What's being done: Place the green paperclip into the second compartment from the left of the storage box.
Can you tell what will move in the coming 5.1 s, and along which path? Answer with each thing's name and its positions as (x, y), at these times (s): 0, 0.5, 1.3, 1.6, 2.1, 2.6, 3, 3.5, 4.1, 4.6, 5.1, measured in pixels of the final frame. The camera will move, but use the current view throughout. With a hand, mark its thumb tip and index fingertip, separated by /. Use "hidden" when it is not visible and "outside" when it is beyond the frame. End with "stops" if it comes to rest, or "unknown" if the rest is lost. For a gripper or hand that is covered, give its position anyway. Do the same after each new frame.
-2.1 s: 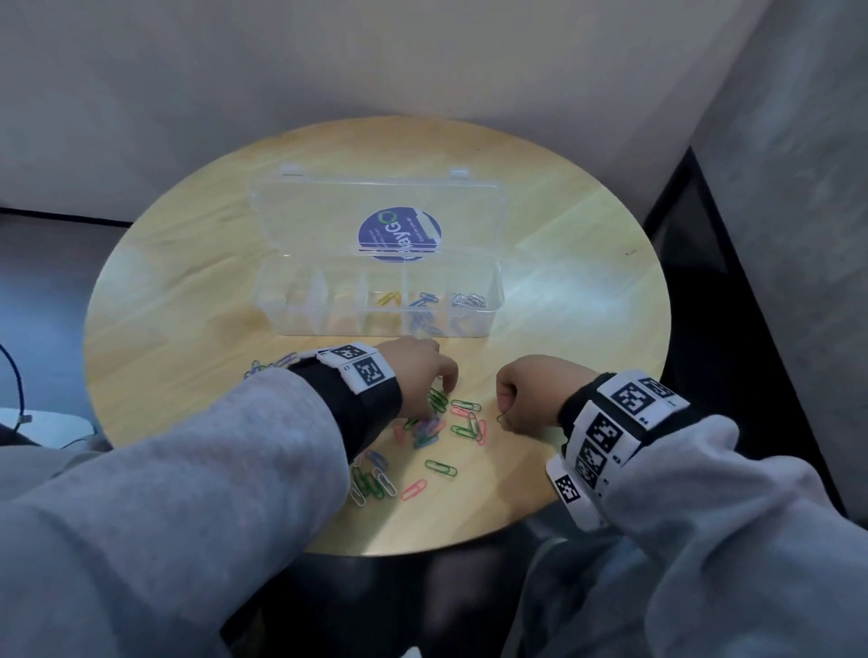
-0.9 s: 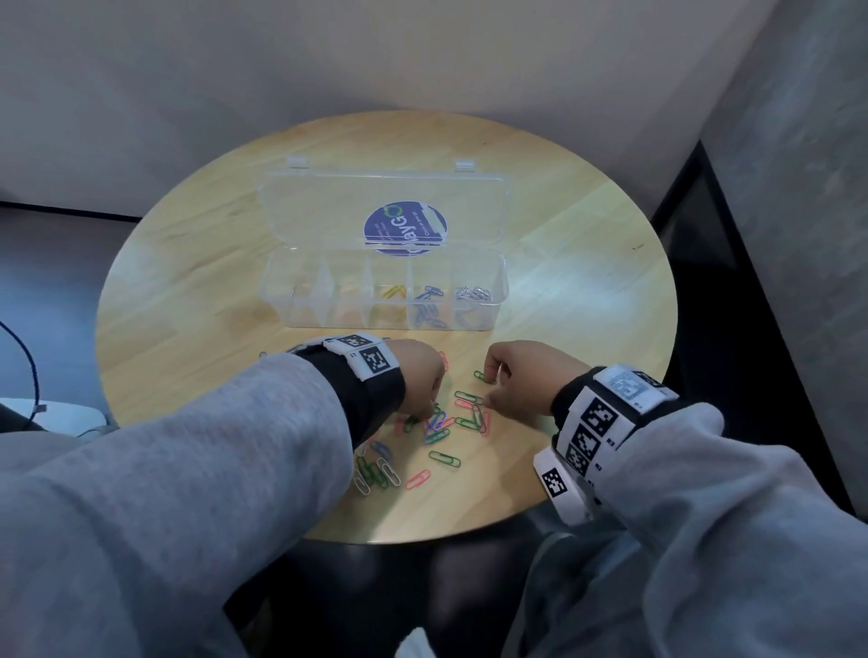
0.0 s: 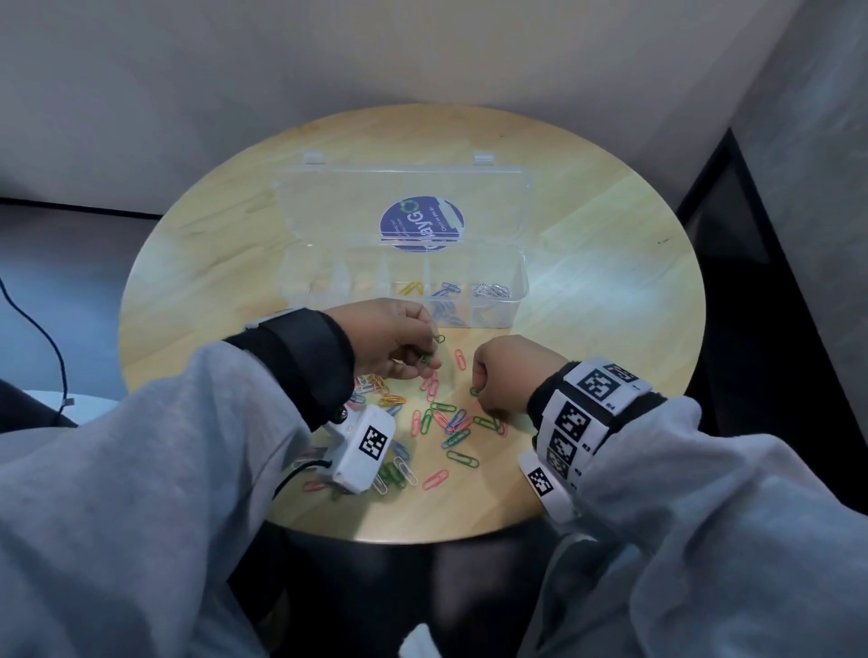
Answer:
bunch of green paperclips: (435, 339) (418, 352) hidden hidden hidden hidden hidden hidden (424, 355) (412, 369) (403, 368)
left hand: (428, 348)/(432, 337) (434, 338)/(434, 343) (415, 356)/(456, 344) (447, 375)/(450, 375) (420, 424)/(450, 401) (430, 411)/(425, 396) (422, 418)/(424, 405) (414, 417)/(414, 413) (428, 347)/(426, 340) (458, 346)/(448, 367) (466, 440)/(464, 419)
right hand: (485, 385)/(483, 382) (497, 415)/(489, 410) (496, 408)/(518, 405) (484, 436)/(512, 420) (501, 395)/(513, 392) (500, 394)/(513, 399) (489, 416)/(485, 408) (489, 430)/(484, 421) (494, 422)/(487, 422) (500, 423)/(497, 425) (513, 403)/(520, 404)

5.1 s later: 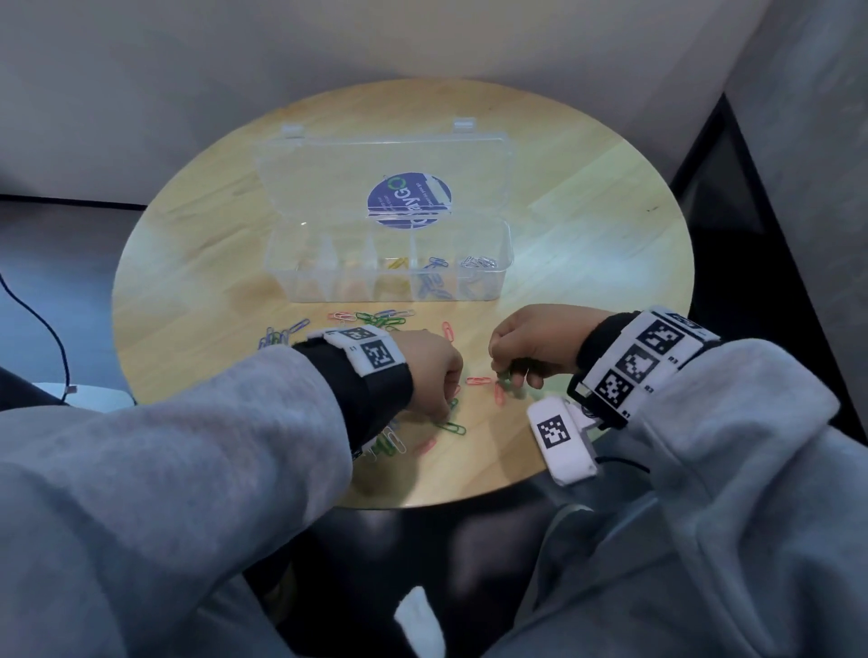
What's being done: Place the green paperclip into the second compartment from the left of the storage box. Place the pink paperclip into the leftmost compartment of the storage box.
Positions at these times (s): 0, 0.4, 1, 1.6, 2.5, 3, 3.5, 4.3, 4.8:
bunch of green paperclips: (388, 339) (381, 339) (370, 337) (320, 280) (317, 238) hidden hidden hidden hidden
bunch of green paperclips: (515, 376) (504, 367) (479, 338) (452, 306) (357, 234) hidden hidden hidden hidden
bunch of blue paperclips: hidden hidden hidden hidden hidden hidden (428, 391) (420, 370) (459, 341)
left hand: (454, 409)/(452, 389) (441, 390)/(438, 384) (382, 326)/(389, 326) (323, 273)/(358, 265) (285, 173)/(335, 215) (359, 213)/(367, 214) (373, 379)/(369, 381) (385, 376)/(377, 372) (386, 381)/(398, 379)
right hand: (499, 371)/(504, 371) (495, 361)/(479, 375) (443, 435)/(452, 416) (422, 296)/(430, 300) (347, 183)/(336, 219) (390, 260)/(384, 262) (425, 409)/(427, 378) (431, 379)/(433, 372) (455, 332)/(437, 325)

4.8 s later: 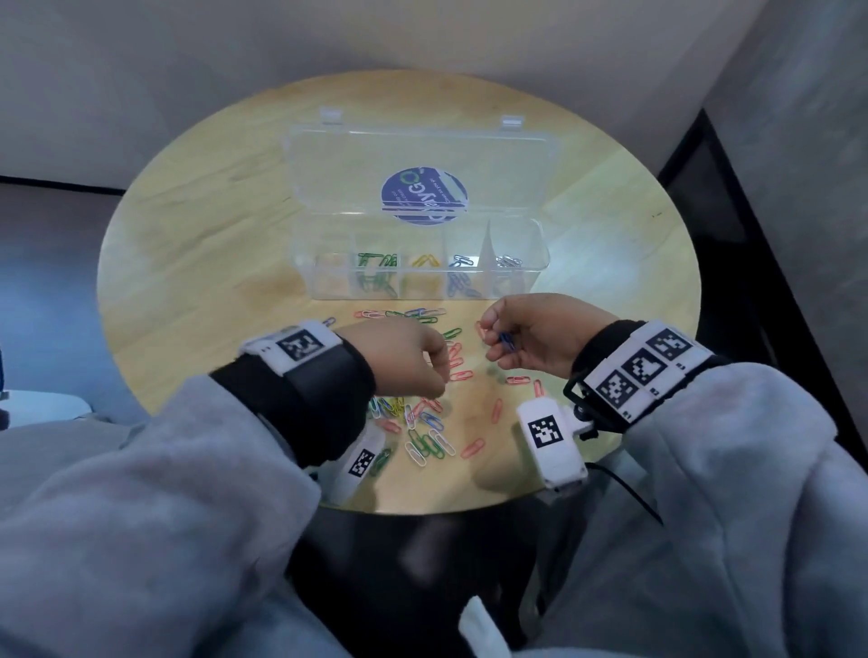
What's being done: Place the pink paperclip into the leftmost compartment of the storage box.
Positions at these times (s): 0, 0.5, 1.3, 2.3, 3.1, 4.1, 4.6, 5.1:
bunch of blue paperclips: (507, 341) (515, 339) (499, 294) hidden hidden hidden hidden hidden
left hand: (438, 382)/(449, 380) (427, 408)/(441, 412) (417, 257)/(415, 269) (499, 283)/(490, 286) (455, 374)/(462, 339) (454, 351)/(461, 345) (413, 337)/(444, 322) (441, 373)/(433, 355)
right hand: (500, 332)/(487, 325) (488, 323)/(488, 333) (513, 301)/(476, 279) (520, 286)/(513, 287) (533, 384)/(510, 375) (532, 384)/(519, 380) (532, 404)/(524, 406) (531, 363)/(520, 368)

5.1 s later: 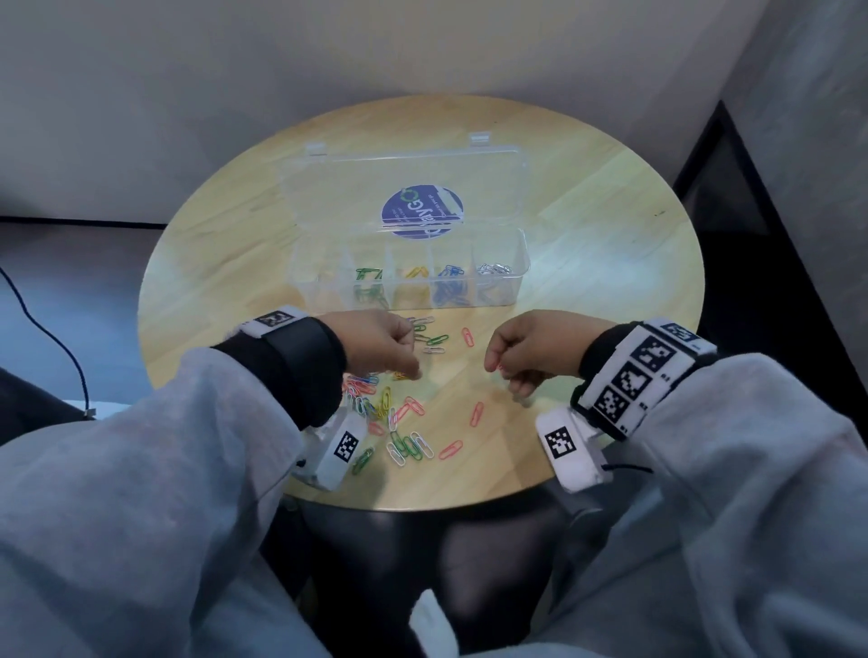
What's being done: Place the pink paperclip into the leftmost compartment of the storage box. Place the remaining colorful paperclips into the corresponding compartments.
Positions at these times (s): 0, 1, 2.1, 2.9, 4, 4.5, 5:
bunch of pink paperclips: hidden hidden (388, 352) hidden hidden (300, 256) hidden
bunch of pink paperclips: hidden hidden hidden hidden (503, 302) (369, 270) (324, 280)
left hand: (418, 377)/(404, 359) (422, 410)/(413, 394) (398, 352)/(393, 336) (433, 327)/(424, 332) (435, 322)/(431, 326) (306, 249)/(304, 252) (298, 236)/(313, 223)
right hand: (509, 366)/(495, 371) (476, 422)/(477, 413) (454, 451)/(445, 438) (472, 369)/(479, 360) (507, 296)/(478, 285) (356, 258)/(336, 254) (335, 241)/(317, 229)

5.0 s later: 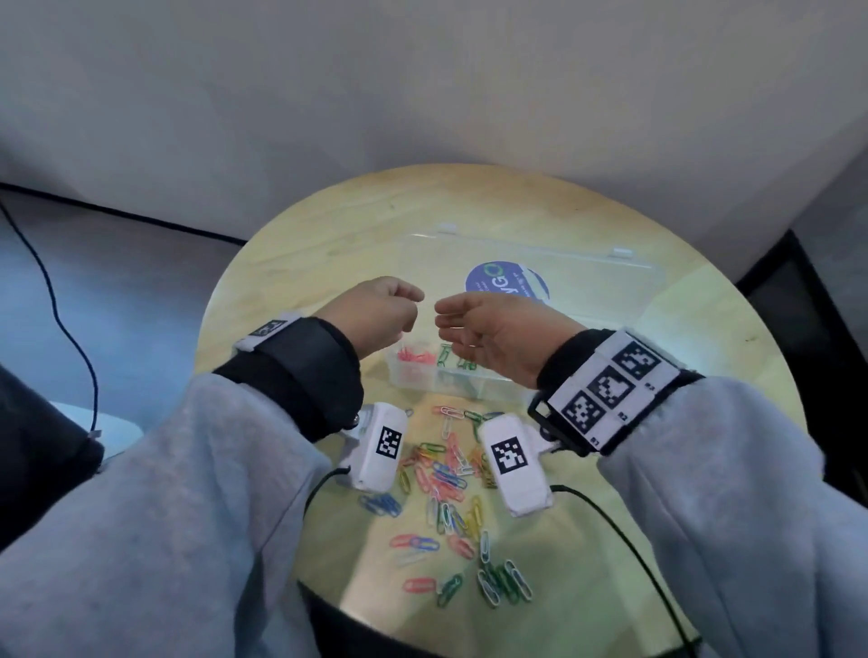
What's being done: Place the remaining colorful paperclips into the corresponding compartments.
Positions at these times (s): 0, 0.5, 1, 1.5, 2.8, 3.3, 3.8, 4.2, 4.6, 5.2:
bunch of silver paperclips: hidden hidden hidden hidden (456, 420) (449, 418) (442, 416) (436, 415) hidden hidden
bunch of silver paperclips: hidden hidden hidden hidden hidden (599, 440) (579, 447) (564, 453) (550, 458) hidden
left hand: (411, 314)/(429, 303) (433, 427)/(443, 421) (455, 421)/(445, 420) (445, 430)/(439, 428) (446, 410)/(457, 409) (435, 411)/(444, 410) (454, 430)/(450, 431) (442, 405)/(457, 396) (467, 423)/(463, 426) (448, 475)/(466, 467)
right hand: (454, 329)/(436, 312) (527, 475)/(529, 479) (506, 452)/(473, 405) (502, 449)/(489, 443) (494, 459)/(495, 454) (584, 422)/(577, 429) (536, 452)/(522, 439) (528, 455)/(534, 457) (542, 444)/(547, 448) (561, 459)/(545, 466)

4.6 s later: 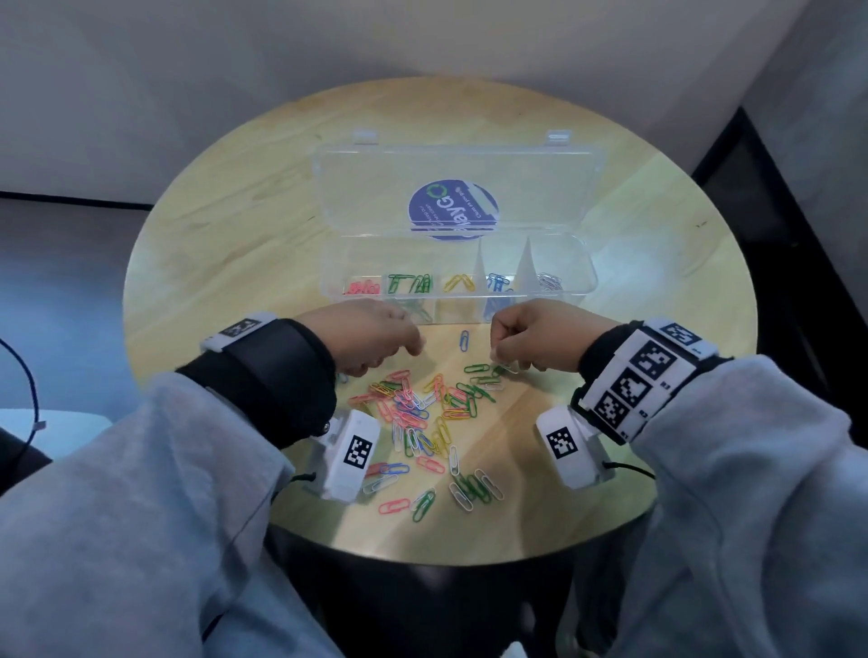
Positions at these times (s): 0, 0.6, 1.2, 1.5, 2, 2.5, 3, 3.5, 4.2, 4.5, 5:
bunch of silver paperclips: hidden hidden hidden hidden (378, 356) hidden hidden hidden (353, 357) hidden hidden
bunch of silver paperclips: (507, 366) hidden hidden hidden (524, 374) (518, 371) (512, 368) (506, 366) (534, 400) hidden hidden
left hand: (419, 346)/(414, 349) (409, 400)/(426, 390) (421, 399)/(428, 401) (425, 393)/(422, 391) (378, 350)/(419, 352) (406, 354)/(384, 335) (421, 390)/(434, 381) (410, 393)/(413, 390) (360, 341)/(357, 338) (390, 398)/(381, 404) (402, 441)/(389, 440)
right hand: (499, 354)/(503, 357) (519, 366)/(502, 374) (504, 386)/(497, 388) (512, 395)/(515, 391) (503, 370)/(480, 381) (465, 438)/(453, 435) (461, 457)/(457, 450) (484, 392)/(493, 382) (492, 377)/(507, 388) (485, 467)/(496, 457) (504, 452)/(499, 463)

